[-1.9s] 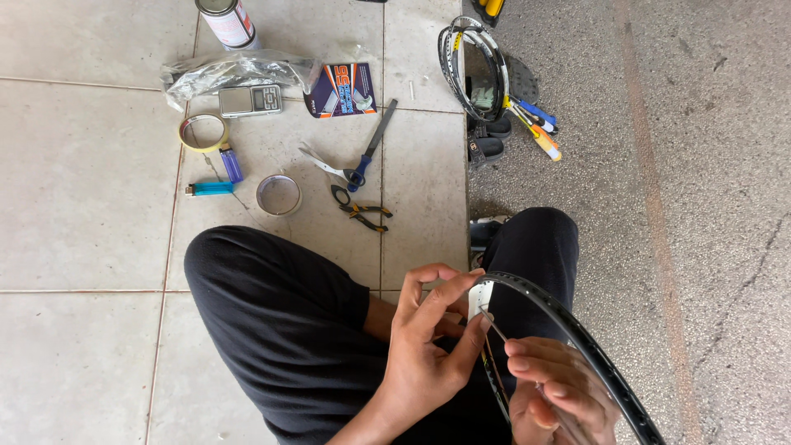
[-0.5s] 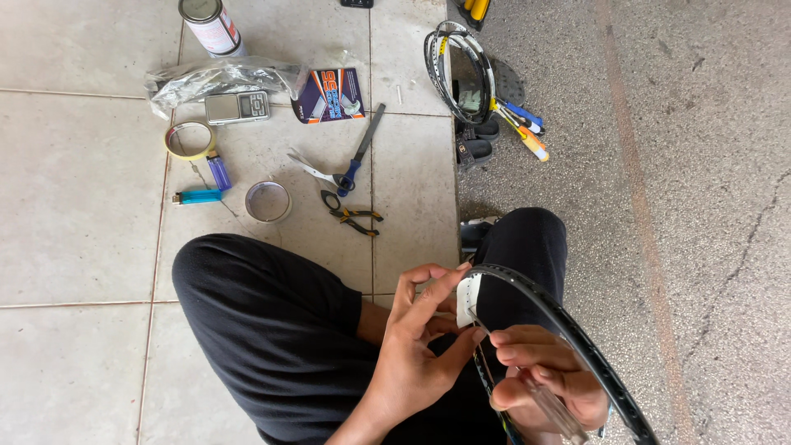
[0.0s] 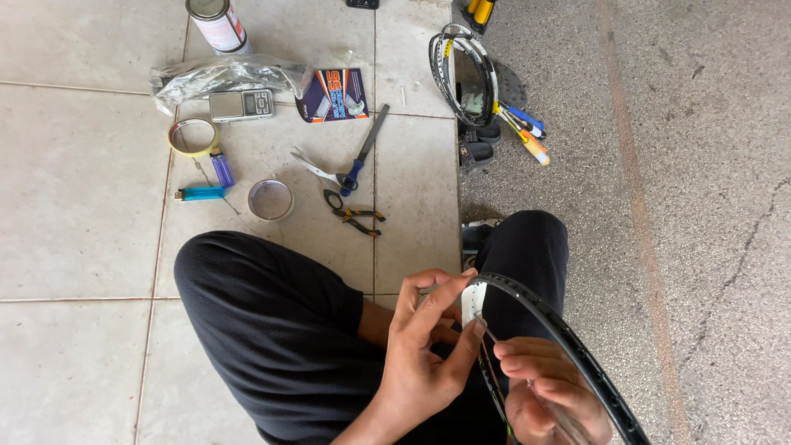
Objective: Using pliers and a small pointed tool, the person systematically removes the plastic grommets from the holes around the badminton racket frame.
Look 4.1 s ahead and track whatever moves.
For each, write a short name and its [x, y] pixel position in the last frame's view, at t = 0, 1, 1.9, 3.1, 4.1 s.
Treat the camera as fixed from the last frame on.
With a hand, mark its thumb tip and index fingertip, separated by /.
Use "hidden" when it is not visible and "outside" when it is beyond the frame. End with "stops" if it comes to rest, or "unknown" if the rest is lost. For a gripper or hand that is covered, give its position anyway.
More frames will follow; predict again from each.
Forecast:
badminton racket with neon yellow grip: [556, 325] [561, 326] [562, 322] [442, 282] [486, 265]
small pointed awl with translucent handle: [529, 383] [527, 386] [532, 393] hidden [315, 216]
white strip of tape with holes: [472, 303] [471, 305] [467, 304] [377, 222] [395, 222]
left hand: [477, 322]/[472, 274] [479, 328]/[469, 274] [474, 328]/[467, 275] [386, 242]/[361, 203] [401, 256]/[386, 212]
right hand: [517, 392]/[531, 369] [532, 442]/outside [533, 419]/[553, 398] [371, 217]/[370, 209] [399, 242]/[400, 242]

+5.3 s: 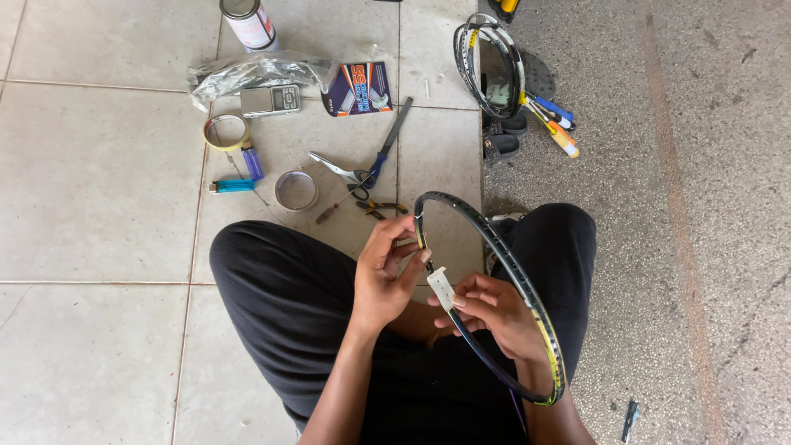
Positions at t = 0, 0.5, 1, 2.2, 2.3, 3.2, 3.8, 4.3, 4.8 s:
badminton racket with neon yellow grip: [517, 274] [521, 280] [535, 283] [523, 287] [527, 285] [536, 294] [534, 293] [534, 294] [559, 363]
white strip of tape with holes: [441, 288] [456, 289] [462, 292] [478, 312] [479, 313] [489, 338] [486, 339] [482, 329] [500, 294]
left hand: [425, 253]/[413, 215] [450, 295]/[438, 262] [450, 273]/[446, 271] [465, 290]/[463, 293] [467, 291]/[464, 294] [477, 314]/[473, 313] [475, 315]/[449, 292] [477, 314]/[463, 291] [492, 285]/[474, 259]
right hand: [452, 300]/[456, 303] [467, 299]/[470, 301] [473, 300]/[476, 307] [492, 322]/[489, 333] [491, 323]/[494, 336] [496, 348]/[516, 368] [494, 351]/[510, 368] [476, 339]/[489, 367] [509, 307]/[519, 325]

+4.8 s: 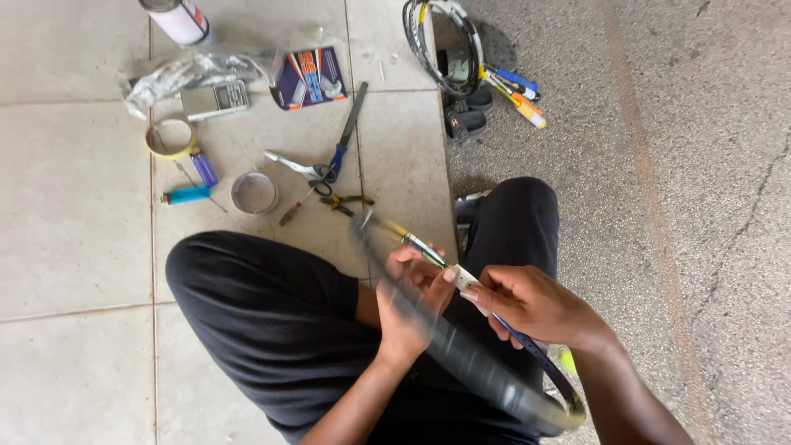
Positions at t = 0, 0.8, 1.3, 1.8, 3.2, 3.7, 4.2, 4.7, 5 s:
badminton racket with neon yellow grip: [525, 342] [467, 263] [462, 299] [473, 310] [467, 310] [463, 310] [465, 312] [469, 304] [469, 301]
white strip of tape with holes: [463, 279] [437, 255] [420, 319] [423, 326] [412, 326] [408, 315] [416, 314] [419, 309] [414, 305]
left hand: [454, 272]/[434, 247] [407, 259]/[410, 256] [379, 342]/[372, 334] [380, 339]/[374, 342] [385, 317]/[380, 334] [381, 310]/[374, 331] [394, 328]/[387, 331] [398, 319]/[403, 327] [394, 314]/[402, 315]
right hand: [473, 291]/[485, 308] [447, 279]/[461, 260] [472, 306]/[459, 304] [464, 284]/[435, 291] [438, 305]/[440, 316] [437, 299]/[441, 311] [442, 316]/[428, 322] [437, 321]/[423, 317] [442, 313]/[429, 308]

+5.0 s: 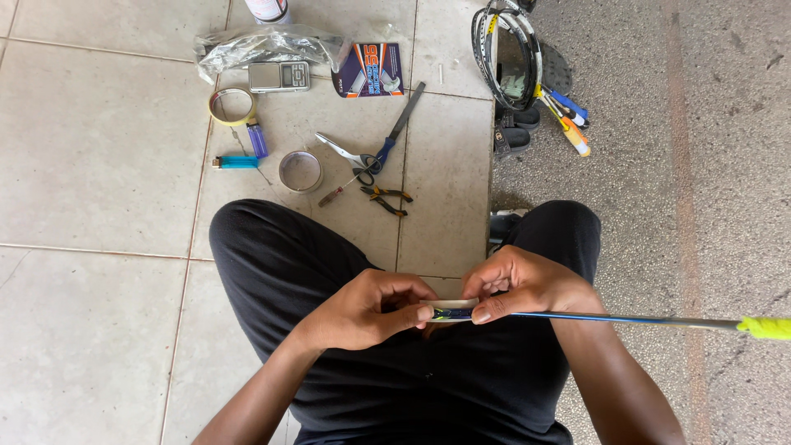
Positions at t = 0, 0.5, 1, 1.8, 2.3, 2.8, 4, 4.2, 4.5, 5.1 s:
badminton racket with neon yellow grip: [507, 313] [496, 260] [508, 250] [514, 258] [489, 292] [480, 324] [496, 318] [501, 321] [500, 317] [506, 293]
white strip of tape with holes: [450, 307] [449, 252] [446, 246] [452, 260] [433, 291] [427, 322] [438, 324] [429, 322] [446, 317] [449, 285]
left hand: [433, 312]/[440, 314] [420, 263]/[433, 251] [419, 252]/[434, 252] [425, 269]/[429, 259] [423, 298]/[427, 293] [419, 338]/[412, 336] [417, 335]/[418, 323] [421, 340]/[421, 312] [431, 327]/[440, 308] [427, 295]/[435, 276]
right hand: [475, 320]/[462, 313] [538, 272]/[537, 221] [459, 246]/[468, 241] [441, 270]/[464, 256] [463, 299]/[471, 257] [465, 345]/[452, 307] [466, 330]/[475, 283] [466, 331]/[475, 279] [467, 331]/[495, 270] [471, 298]/[512, 245]

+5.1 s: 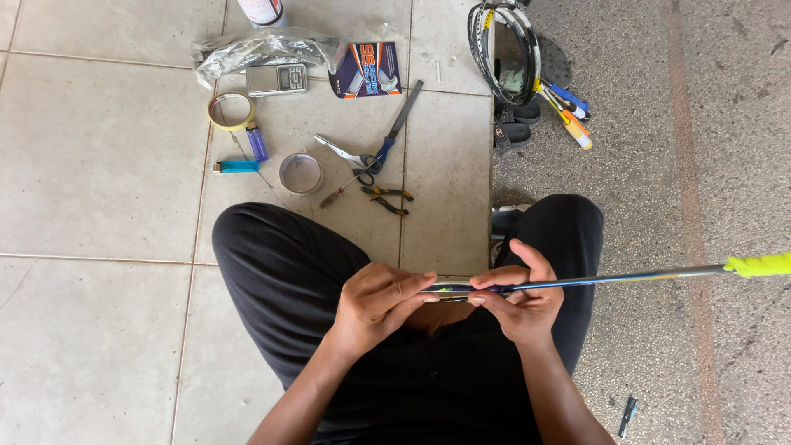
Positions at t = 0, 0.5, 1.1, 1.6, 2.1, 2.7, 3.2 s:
badminton racket with neon yellow grip: [509, 288] [520, 248] [536, 234] [535, 167] [523, 148] [494, 107] [462, 94]
white strip of tape with holes: [452, 282] [478, 226] [527, 199] [542, 157] [533, 155] [497, 105] [465, 94]
left hand: [431, 292]/[437, 273] [410, 235]/[407, 217] [382, 235]/[395, 226] [402, 176]/[385, 213] [440, 186]/[389, 195] [392, 160]/[368, 182] [338, 144]/[327, 170]
right hand: [475, 295]/[514, 240] [502, 241]/[521, 212] [541, 216]/[553, 209] [570, 148]/[549, 162] [532, 153]/[529, 160] [551, 159]/[527, 146] [388, 149]/[409, 170]

